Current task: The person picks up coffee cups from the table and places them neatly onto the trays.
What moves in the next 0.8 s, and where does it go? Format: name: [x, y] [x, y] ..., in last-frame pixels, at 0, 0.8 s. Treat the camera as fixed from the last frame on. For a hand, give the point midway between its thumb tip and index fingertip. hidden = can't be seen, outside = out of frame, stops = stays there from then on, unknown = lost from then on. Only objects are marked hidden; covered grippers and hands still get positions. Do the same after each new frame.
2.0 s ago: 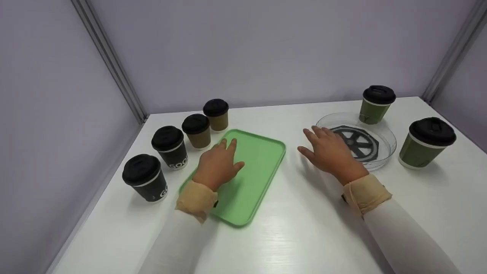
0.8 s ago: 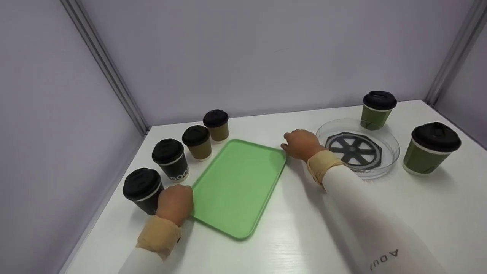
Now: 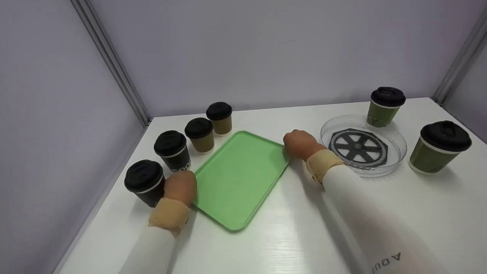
left hand: [191, 182] [195, 166]
right hand: [290, 146] [302, 158]

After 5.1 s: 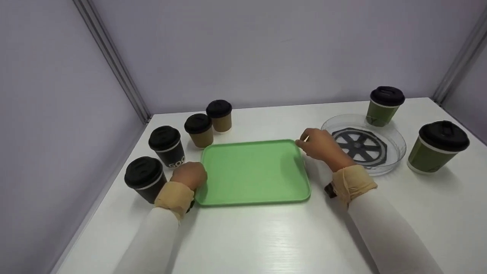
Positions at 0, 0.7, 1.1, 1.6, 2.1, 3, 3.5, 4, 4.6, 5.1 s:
black coffee cup with lid: [147, 180] [147, 180] [147, 180] [147, 180] [147, 180] [152, 180] [153, 180] [163, 174] [195, 161] [216, 148]
left hand: [201, 179] [198, 188] [197, 190] [204, 168] [176, 154] [155, 170] [157, 173] [168, 165] [196, 154] [219, 141]

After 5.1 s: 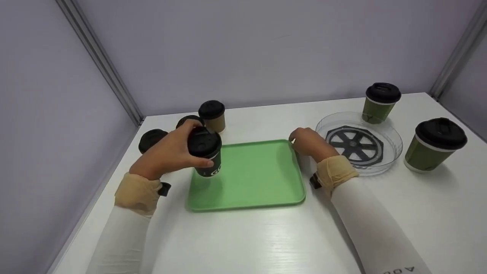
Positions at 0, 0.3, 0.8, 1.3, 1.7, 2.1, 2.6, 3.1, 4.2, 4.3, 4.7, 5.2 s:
black coffee cup with lid: [205, 153] [220, 149] [242, 142] [254, 139] [266, 138] stops
left hand: [210, 145] [225, 142] [246, 136] [259, 132] [270, 128] [274, 128] [275, 127] [276, 128] [274, 125] [272, 125] [263, 128] [250, 128]

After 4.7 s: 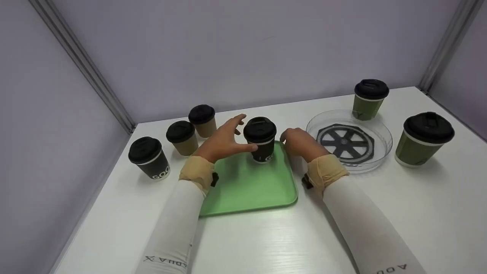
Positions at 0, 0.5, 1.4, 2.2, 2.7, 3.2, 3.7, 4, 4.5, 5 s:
black coffee cup with lid: [150, 159] [150, 159] [150, 159] [150, 159] [150, 159] [149, 159] [150, 159] [149, 158] [148, 155] [155, 148]
left hand: [253, 130] [240, 131] [197, 131] [157, 136] [146, 143] [146, 151] [150, 151] [150, 151] [149, 147] [155, 142]

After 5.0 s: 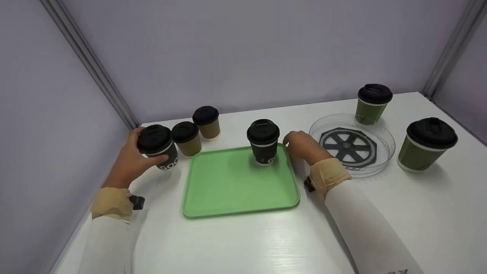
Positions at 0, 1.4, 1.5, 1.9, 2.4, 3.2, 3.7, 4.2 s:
black coffee cup with lid: [159, 148] [194, 141] [196, 141] [205, 145] [211, 147] stops
left hand: [159, 142] [196, 135] [198, 136] [207, 137] [212, 140] [212, 141] [213, 141] [207, 138]

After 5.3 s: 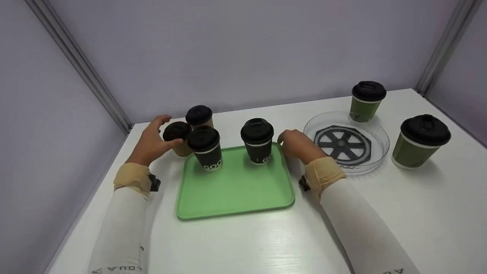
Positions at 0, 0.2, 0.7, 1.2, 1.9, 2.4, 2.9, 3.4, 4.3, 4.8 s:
brown coffee cup with lid: [180, 139] [180, 139] [179, 139] [179, 139] [174, 143] [170, 147] [168, 150] [168, 153] [161, 154] [162, 155]
left hand: [179, 127] [179, 129] [176, 133] [182, 139] [180, 143] [173, 146] [177, 151] [173, 151] [166, 153] [167, 155]

